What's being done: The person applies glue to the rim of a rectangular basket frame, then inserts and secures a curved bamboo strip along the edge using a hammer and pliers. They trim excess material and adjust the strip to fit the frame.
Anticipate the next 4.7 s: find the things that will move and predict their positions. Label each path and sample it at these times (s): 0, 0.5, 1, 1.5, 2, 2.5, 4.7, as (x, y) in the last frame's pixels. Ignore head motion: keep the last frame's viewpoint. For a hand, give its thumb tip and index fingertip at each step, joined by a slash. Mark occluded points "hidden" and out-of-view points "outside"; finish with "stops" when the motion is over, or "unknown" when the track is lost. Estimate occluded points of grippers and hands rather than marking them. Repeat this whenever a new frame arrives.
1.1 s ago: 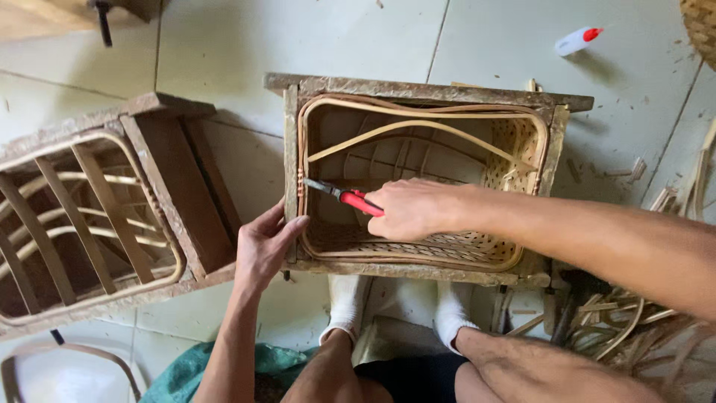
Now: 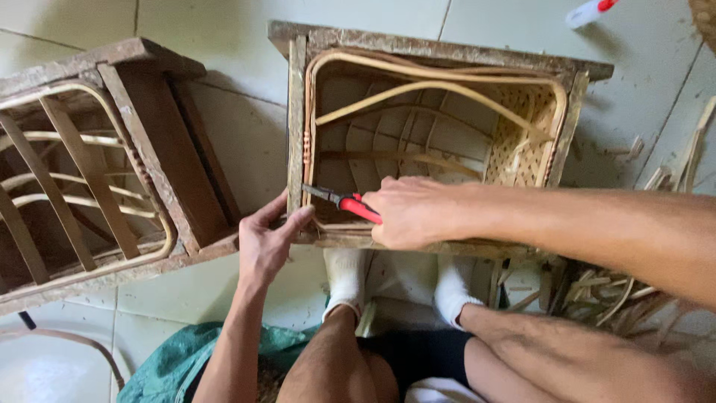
red-handled pliers: (349, 203) (353, 229) (459, 221) (494, 290) (505, 285) stops
thin curved bamboo strip: hidden hidden (587, 199) (587, 199) (587, 199) (435, 19) (352, 160)
left hand: (308, 210)/(294, 186) (327, 240)/(296, 228) (333, 258)/(325, 260) (263, 154)/(233, 133) (254, 153)/(232, 134) (280, 175)/(254, 157) (279, 152)/(261, 125)
right hand: (387, 230)/(388, 220) (396, 249)/(388, 229) (457, 243)/(443, 220) (477, 301)/(484, 297) (544, 156)/(545, 144) (468, 65)/(451, 21) (705, 155)/outside

